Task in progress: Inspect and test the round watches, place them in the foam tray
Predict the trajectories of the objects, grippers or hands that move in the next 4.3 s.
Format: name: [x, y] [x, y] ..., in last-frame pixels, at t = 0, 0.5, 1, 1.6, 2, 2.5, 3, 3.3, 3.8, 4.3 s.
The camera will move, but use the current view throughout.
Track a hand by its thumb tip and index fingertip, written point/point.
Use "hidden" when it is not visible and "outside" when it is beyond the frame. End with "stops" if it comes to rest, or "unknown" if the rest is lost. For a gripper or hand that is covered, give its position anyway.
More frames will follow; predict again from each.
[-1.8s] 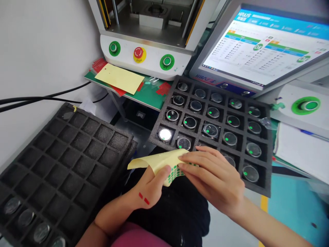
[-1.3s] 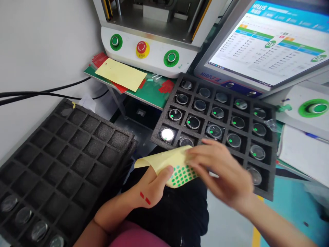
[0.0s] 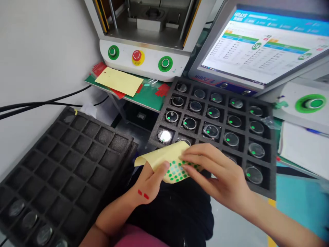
yellow sheet of green dot stickers: [167, 161] [162, 161] [170, 161] [170, 160] [162, 161] [162, 166] [172, 162] [170, 160] [174, 159] [159, 162]
green dot sticker: hidden hidden hidden hidden hidden hidden hidden [198, 95] [189, 97] [189, 97]
left hand: [170, 159]/[179, 152] [173, 162]/[186, 157] [169, 159]/[180, 155] [167, 154]/[177, 154] [165, 156]/[177, 163] [165, 157]/[161, 178] [162, 156]/[166, 166] [155, 154]/[162, 160] [159, 149]/[174, 168] [167, 170]/[173, 182]
right hand: [186, 164]/[182, 162] [183, 168]/[176, 171] [201, 134]/[201, 139] [188, 104]/[196, 106] [175, 162]/[171, 162] [176, 167]/[173, 170] [208, 108]/[207, 111] [195, 94]/[197, 96] [188, 103]/[191, 105] [171, 166]/[166, 167]

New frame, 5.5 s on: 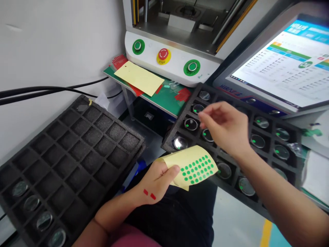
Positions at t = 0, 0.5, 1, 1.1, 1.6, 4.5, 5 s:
yellow sheet of green dot stickers: [189, 167] [184, 174] [187, 162] [185, 160] [189, 161] [69, 155] [69, 155]
black foam tray full of watches: [231, 140] [231, 140] [231, 140] [231, 140] [231, 140] [230, 142] [303, 185]
left hand: [184, 163]/[195, 177] [183, 169]/[188, 178] [181, 170]/[185, 189] [179, 169]/[183, 186] [171, 161]/[176, 171] [188, 110]/[182, 112] [208, 119]/[197, 126]
right hand: [197, 116]/[200, 117] [191, 176]/[185, 174] [192, 172]/[190, 178] [188, 172]/[188, 177] [208, 94]/[209, 99] [267, 151]/[267, 161] outside

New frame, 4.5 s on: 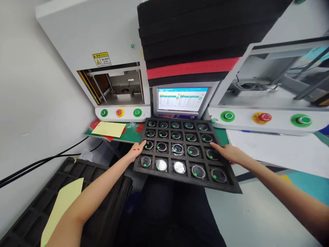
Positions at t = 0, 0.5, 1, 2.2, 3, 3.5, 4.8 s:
black foam tray full of watches: [178, 149] [193, 156] outside outside outside outside outside
left hand: [146, 139]/[146, 141] [147, 142]/[148, 147] [258, 179]/[247, 176] outside outside [280, 176]/[266, 179] unknown
right hand: [210, 145]/[217, 152] [257, 153]/[256, 165] unknown

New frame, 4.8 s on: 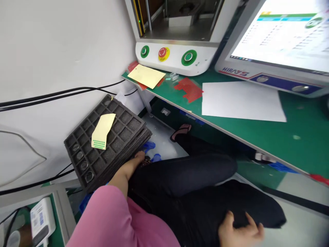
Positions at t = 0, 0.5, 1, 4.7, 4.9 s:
black foam grid tray: hidden hidden [122, 183] [249, 109] [249, 109]
round black watch: hidden hidden hidden outside [270, 21]
right hand: [229, 210]/[249, 211] [236, 224]/[258, 232] [256, 228]/[254, 224] unknown

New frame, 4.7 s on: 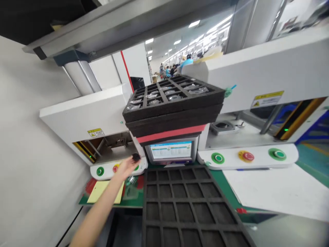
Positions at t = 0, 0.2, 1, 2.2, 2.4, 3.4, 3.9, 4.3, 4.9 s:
round black watch: [136, 158] [167, 184] [236, 243] [224, 222] [211, 217] [188, 206] [199, 214] [198, 212] [196, 210]
clear protective film: hidden hidden hidden hidden hidden hidden [234, 207] [207, 223] [200, 216]
left hand: [138, 150]/[141, 152] [171, 183]/[173, 184] outside/[251, 238] [219, 225]/[232, 212] [216, 221]/[223, 209] [199, 203]/[196, 206] [210, 211]/[206, 214] [190, 206]/[202, 204] [202, 217]/[198, 202]

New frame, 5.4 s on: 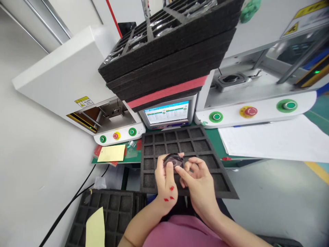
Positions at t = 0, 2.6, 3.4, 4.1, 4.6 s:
round black watch: [173, 162] [148, 140] stops
round black watch: hidden hidden [210, 180] [215, 185] [218, 188]
left hand: [171, 161]/[176, 159] [175, 136]/[173, 137] [218, 187]/[216, 175] [209, 196]/[220, 183] [210, 200]/[221, 186]

